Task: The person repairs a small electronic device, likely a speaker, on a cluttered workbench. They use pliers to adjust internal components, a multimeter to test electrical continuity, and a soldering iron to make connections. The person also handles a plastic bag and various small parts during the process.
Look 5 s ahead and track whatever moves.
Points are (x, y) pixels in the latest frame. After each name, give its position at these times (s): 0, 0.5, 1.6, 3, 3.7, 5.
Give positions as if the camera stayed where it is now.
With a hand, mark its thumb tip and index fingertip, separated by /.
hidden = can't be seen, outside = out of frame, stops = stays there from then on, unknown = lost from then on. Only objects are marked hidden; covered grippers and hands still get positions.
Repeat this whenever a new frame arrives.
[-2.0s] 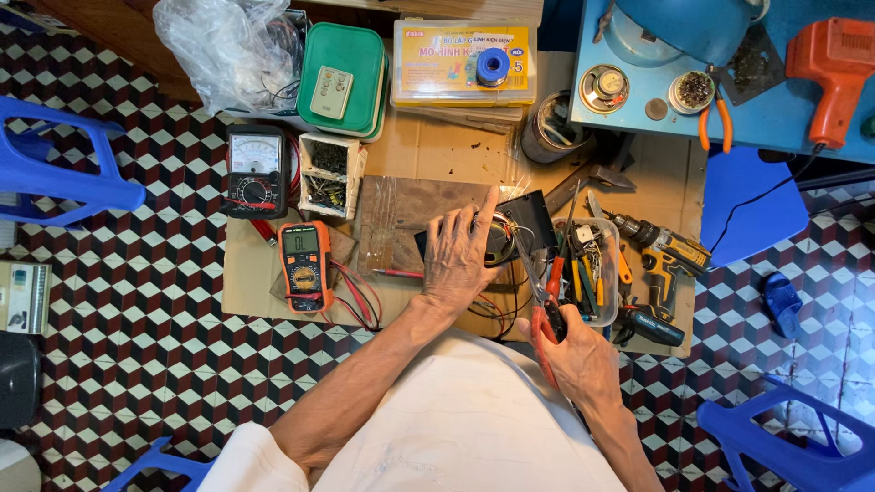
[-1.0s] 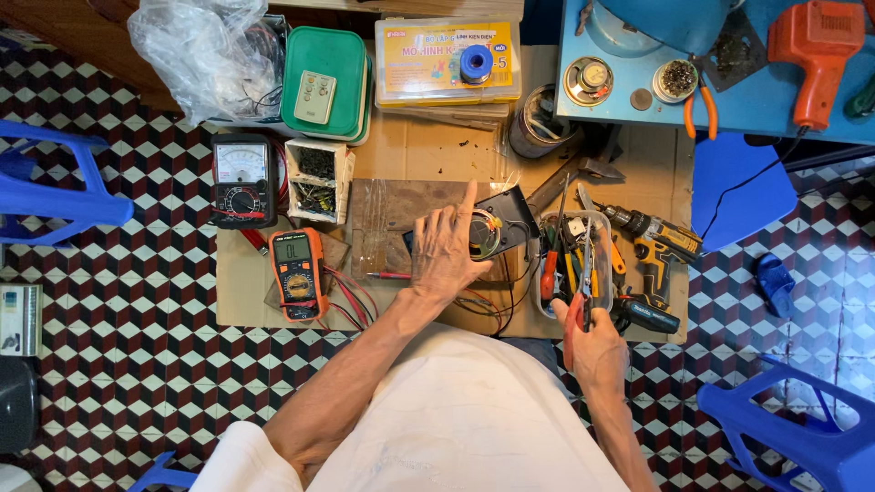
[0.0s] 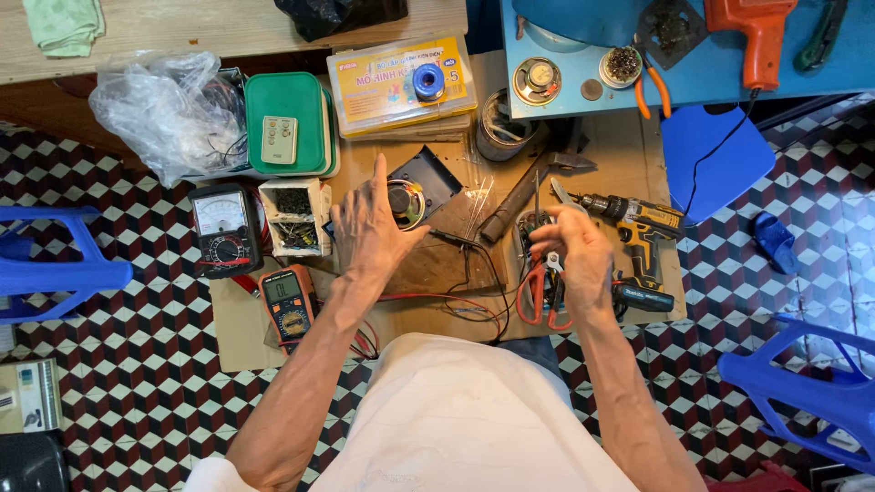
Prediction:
speaker on black plastic panel: (406, 200) (447, 236) (446, 218) (479, 212) (473, 195) (498, 199)
orange-handled knife: (566, 200) (566, 200) (566, 200) (580, 208) (563, 235) (551, 200)
left hand: (427, 234)/(378, 153) (457, 282)/(439, 188) (389, 191)/(446, 175) (434, 188)/(509, 199) (425, 167)/(468, 150) (471, 194)/(518, 196)
right hand: (563, 216)/(545, 214) (555, 208)/(554, 203) (585, 259)/(577, 269) (590, 232)/(598, 220) (549, 203)/(520, 199) (556, 222)/(546, 198)

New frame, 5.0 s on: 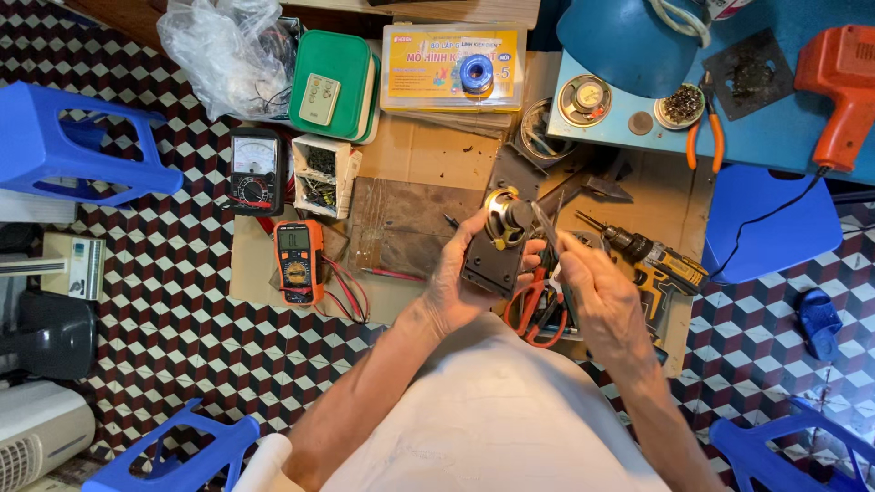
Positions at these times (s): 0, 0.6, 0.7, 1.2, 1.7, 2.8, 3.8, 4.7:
speaker on black plastic panel: (505, 221) (475, 219) (473, 222) (472, 228) (471, 230) (468, 233) (471, 232) (529, 256)
orange-handled knife: (554, 243) (504, 286) (502, 287) (511, 293) (514, 300) (513, 296) (544, 292) (591, 198)
left hand: (477, 209)/(527, 222) (475, 257)/(517, 233) (483, 277)/(518, 243) (500, 268)/(517, 253) (507, 280)/(520, 254) (508, 269)/(513, 252) (496, 261)/(513, 247) (519, 291)/(527, 273)
right hand: (556, 263)/(556, 232) (508, 303)/(513, 260) (508, 304)/(512, 262) (507, 308)/(513, 268) (519, 313)/(530, 275) (513, 310)/(519, 294) (549, 312)/(561, 309) (576, 207)/(569, 199)

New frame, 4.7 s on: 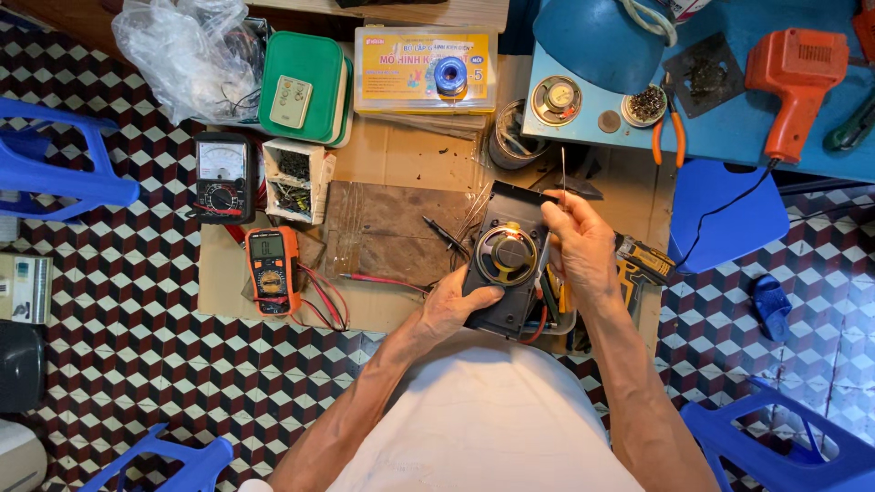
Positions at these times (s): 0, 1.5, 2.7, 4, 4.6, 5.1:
speaker on black plastic panel: (506, 257) (379, 216) (388, 220) (388, 221) (388, 229) (381, 225)
orange-handled knife: (563, 198) (452, 266) (427, 250) (426, 266) (421, 260) (499, 219)
left hand: (498, 293)/(504, 274) (396, 237)/(373, 192) (392, 236)/(386, 206) (397, 234)/(391, 207) (405, 223)/(398, 222) (445, 184)/(450, 195)
right hand: (549, 208)/(542, 200) (453, 276)/(449, 272) (433, 257)/(429, 238) (423, 250)/(425, 243) (421, 257)/(423, 246) (472, 213)/(468, 225)

